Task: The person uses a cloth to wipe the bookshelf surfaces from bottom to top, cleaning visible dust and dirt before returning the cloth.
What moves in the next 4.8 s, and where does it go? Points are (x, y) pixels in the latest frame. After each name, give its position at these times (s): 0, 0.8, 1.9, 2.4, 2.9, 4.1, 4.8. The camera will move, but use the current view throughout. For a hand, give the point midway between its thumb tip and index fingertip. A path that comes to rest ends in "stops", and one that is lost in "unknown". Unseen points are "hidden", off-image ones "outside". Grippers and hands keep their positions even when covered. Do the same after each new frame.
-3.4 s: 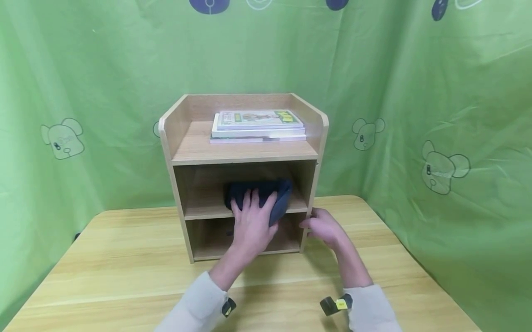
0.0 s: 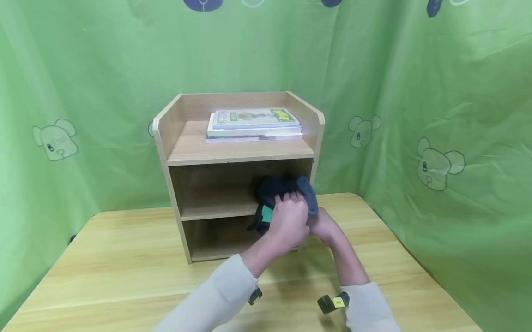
dark blue and green cloth: (283, 194) (280, 195) (276, 195) (283, 193) (296, 182) (279, 194) (274, 195)
left hand: (314, 208) (313, 203) (312, 209) (316, 196) (320, 183) (314, 206) (309, 210)

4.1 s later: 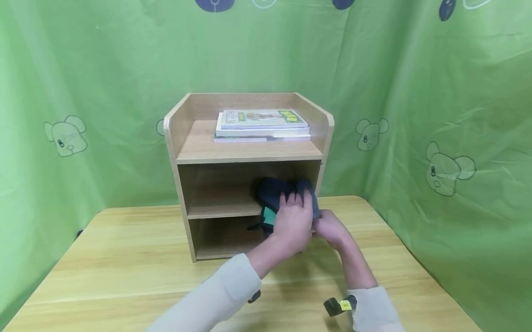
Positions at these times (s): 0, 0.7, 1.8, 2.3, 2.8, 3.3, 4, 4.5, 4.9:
dark blue and green cloth: (285, 195) (280, 196) (230, 201) (221, 201) (221, 201) (219, 202) (188, 162) (205, 101) (196, 142)
left hand: (320, 208) (316, 212) (248, 213) (235, 212) (235, 211) (235, 215) (191, 144) (210, 106) (230, 157)

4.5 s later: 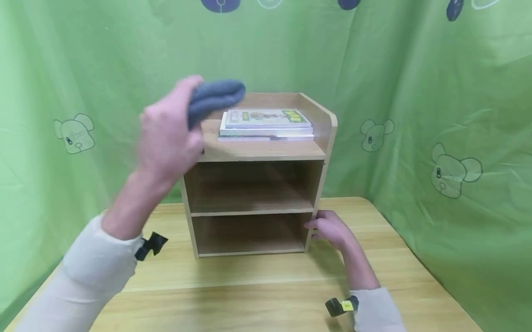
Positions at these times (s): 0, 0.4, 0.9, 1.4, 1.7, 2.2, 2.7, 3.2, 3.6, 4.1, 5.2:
dark blue and green cloth: (209, 100) (200, 140) (206, 140) (207, 142) (210, 144) (210, 145) (236, 147) (283, 147) (289, 149) (288, 148) (279, 146)
left hand: (214, 105) (233, 156) (261, 157) (239, 159) (234, 156) (238, 156) (271, 157) (317, 152) (328, 156) (327, 156) (314, 155)

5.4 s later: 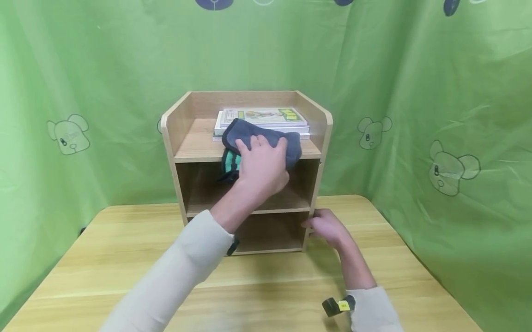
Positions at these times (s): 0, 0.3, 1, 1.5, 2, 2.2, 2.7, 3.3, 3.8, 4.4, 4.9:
dark blue and green cloth: (261, 145) (241, 144) (215, 146) (213, 149) (211, 152) (211, 154) (235, 151) (282, 149) (276, 146) (232, 146) (214, 147)
left hand: (296, 154) (276, 153) (242, 150) (241, 154) (244, 156) (248, 154) (274, 155) (321, 155) (311, 157) (266, 157) (242, 152)

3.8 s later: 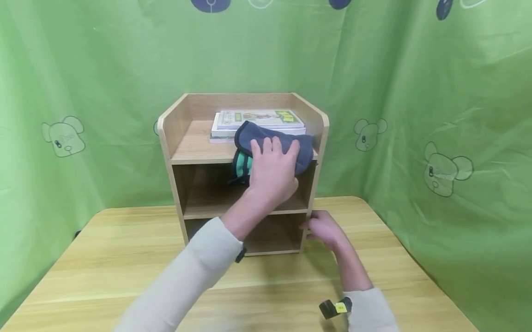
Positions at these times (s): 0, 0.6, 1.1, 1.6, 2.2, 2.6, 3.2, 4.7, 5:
dark blue and green cloth: (273, 148) (229, 148) (211, 149) (209, 149) (206, 148) (206, 149) (205, 151) (184, 117) (187, 121)
left hand: (308, 159) (263, 158) (239, 154) (239, 155) (227, 151) (229, 155) (227, 162) (225, 138) (228, 132)

